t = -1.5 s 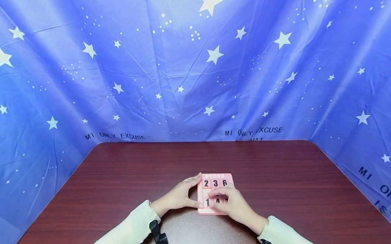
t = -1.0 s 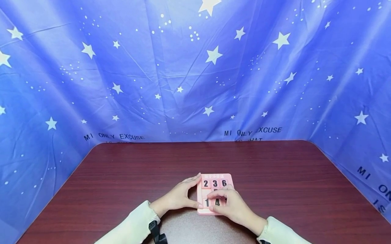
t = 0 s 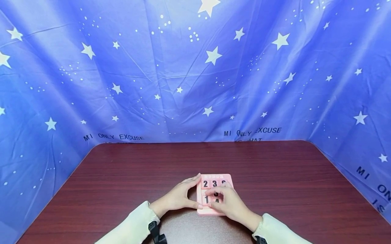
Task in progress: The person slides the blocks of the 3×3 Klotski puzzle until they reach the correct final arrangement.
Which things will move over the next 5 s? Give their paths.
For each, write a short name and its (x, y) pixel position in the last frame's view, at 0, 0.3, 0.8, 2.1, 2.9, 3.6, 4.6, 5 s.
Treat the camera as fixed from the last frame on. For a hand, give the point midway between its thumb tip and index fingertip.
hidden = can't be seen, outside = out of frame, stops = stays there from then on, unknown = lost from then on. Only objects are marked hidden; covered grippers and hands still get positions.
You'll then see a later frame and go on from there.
right hand: (209, 201) (209, 197) (208, 194) (220, 202) (225, 205) (223, 205) (221, 205) (219, 205)

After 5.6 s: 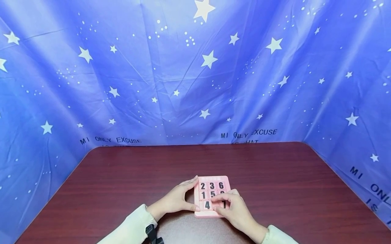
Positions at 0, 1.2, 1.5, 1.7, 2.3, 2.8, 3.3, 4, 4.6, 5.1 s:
pink number 7 tile: (224, 205) (224, 205) (224, 205) (224, 205) (224, 205) (223, 205) (219, 205) (214, 204) stops
right hand: (216, 208) (218, 203) (227, 202) (231, 202) (232, 205) (231, 205) (227, 206) (224, 206) (230, 195) (231, 194)

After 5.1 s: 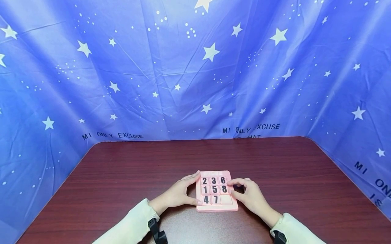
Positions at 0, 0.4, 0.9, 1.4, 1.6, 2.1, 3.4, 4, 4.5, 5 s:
pink number 8 tile: (224, 189) (224, 189) (225, 190) (225, 193) (226, 195) (226, 199) stops
pink number 6 tile: (223, 180) (223, 180) (223, 180) (223, 180) (223, 180) (223, 180) (223, 179) (223, 181) (224, 186) (224, 189)
right hand: (233, 190) (232, 189) (232, 191) (232, 194) (233, 196) (234, 200) (230, 179) (230, 181) stops

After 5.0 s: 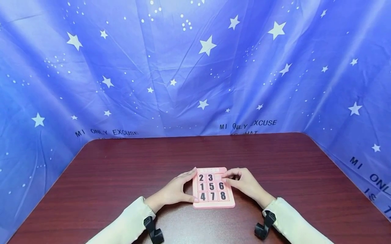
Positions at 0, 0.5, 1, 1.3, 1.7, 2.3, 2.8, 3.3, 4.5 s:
pink number 3 tile: (210, 178) (210, 178) (211, 177) (210, 177) (210, 177) (211, 177) (213, 177) (216, 177) (220, 177)
right hand: (226, 181) (217, 177) (212, 177) (210, 177) (209, 177) (209, 178) (211, 178) (220, 177) (218, 178)

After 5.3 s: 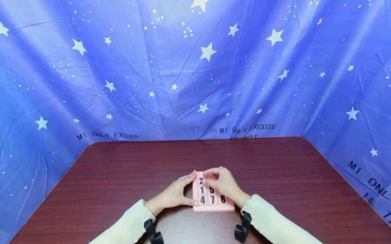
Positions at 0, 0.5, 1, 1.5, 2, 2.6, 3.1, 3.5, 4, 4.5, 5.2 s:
pink number 1 tile: (202, 190) (202, 190) (202, 190) (202, 190) (202, 190) (202, 190) (202, 190) (202, 190) (202, 184) stops
pink number 2 tile: (201, 181) (201, 180) (202, 180) (207, 180) (211, 180) hidden hidden hidden (210, 180) stops
right hand: (206, 179) (201, 180) (201, 180) (207, 182) (210, 182) (209, 189) (208, 190) (208, 189) (207, 185) (206, 181) (209, 190)

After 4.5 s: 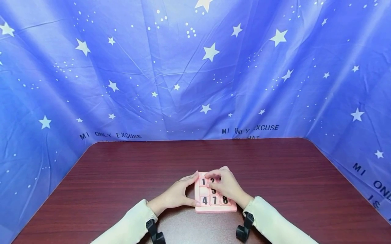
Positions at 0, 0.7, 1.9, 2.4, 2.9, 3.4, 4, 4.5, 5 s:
pink number 4 tile: (205, 201) (205, 201) (205, 200) (205, 198) (204, 192) stops
right hand: (209, 182) (211, 191) (211, 203) (210, 200) (209, 193) (209, 192) (215, 197) (222, 202) (223, 203)

